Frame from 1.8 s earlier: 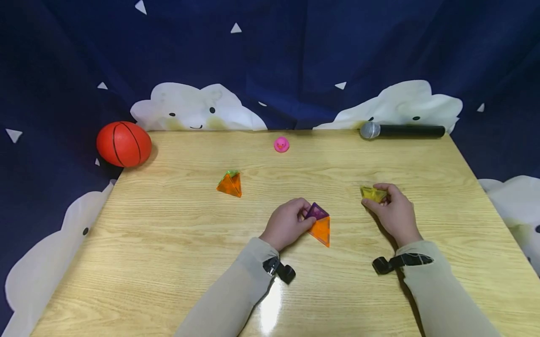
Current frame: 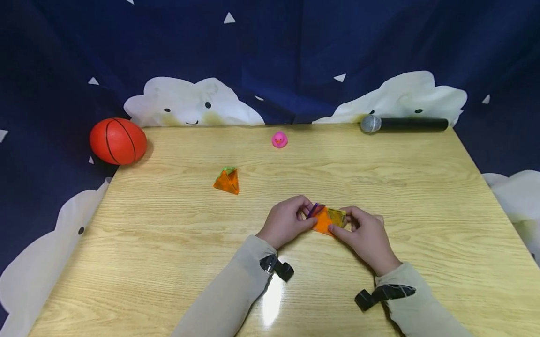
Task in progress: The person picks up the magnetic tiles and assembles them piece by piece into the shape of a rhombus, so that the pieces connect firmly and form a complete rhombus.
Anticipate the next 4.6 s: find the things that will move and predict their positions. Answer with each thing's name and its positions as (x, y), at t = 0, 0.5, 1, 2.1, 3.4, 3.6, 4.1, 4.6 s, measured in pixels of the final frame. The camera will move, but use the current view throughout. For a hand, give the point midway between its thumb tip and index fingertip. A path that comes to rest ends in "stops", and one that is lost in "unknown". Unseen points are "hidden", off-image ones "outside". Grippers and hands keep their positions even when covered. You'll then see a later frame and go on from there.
yellow triangular magnetic tile: (337, 217) (336, 215) (331, 215) (325, 229) (323, 227) (320, 224) (317, 214) (314, 207)
joined purple and orange magnetic tiles: (321, 217) (322, 217) (322, 219) (317, 222) (316, 219) (314, 215) (311, 206) (307, 201)
orange and green magnetic tile pyramid: (228, 181) (228, 181) (228, 181) (228, 181) (238, 184) (245, 187) (262, 198) (283, 206)
left hand: (317, 216) (320, 217) (322, 218) (295, 192) (242, 179) (249, 182) (266, 193) (285, 201)
right hand: (335, 221) (338, 222) (333, 223) (331, 226) (332, 224) (331, 221) (329, 210) (324, 204)

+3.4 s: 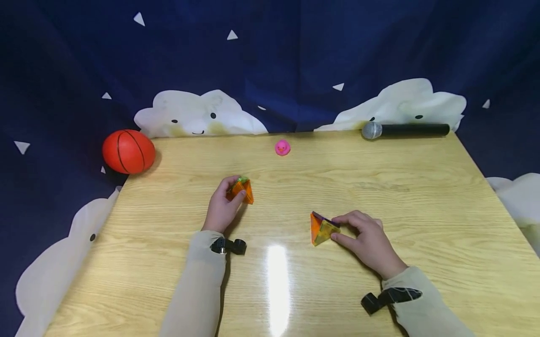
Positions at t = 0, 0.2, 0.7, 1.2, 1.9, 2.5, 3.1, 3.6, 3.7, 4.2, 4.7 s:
yellow triangular magnetic tile: (326, 231) (323, 228) (319, 218) (316, 212) stops
joined purple and orange magnetic tiles: (318, 224) (316, 220) (313, 211) (309, 206) (306, 205) (307, 204) (312, 199) stops
orange and green magnetic tile pyramid: (242, 190) (249, 193) (265, 204) (285, 211) (290, 210) stops
left hand: (246, 185) (253, 188) (269, 198) (288, 206) (287, 204) (286, 208) stops
right hand: (334, 228) (333, 226) (331, 215) (327, 208) stops

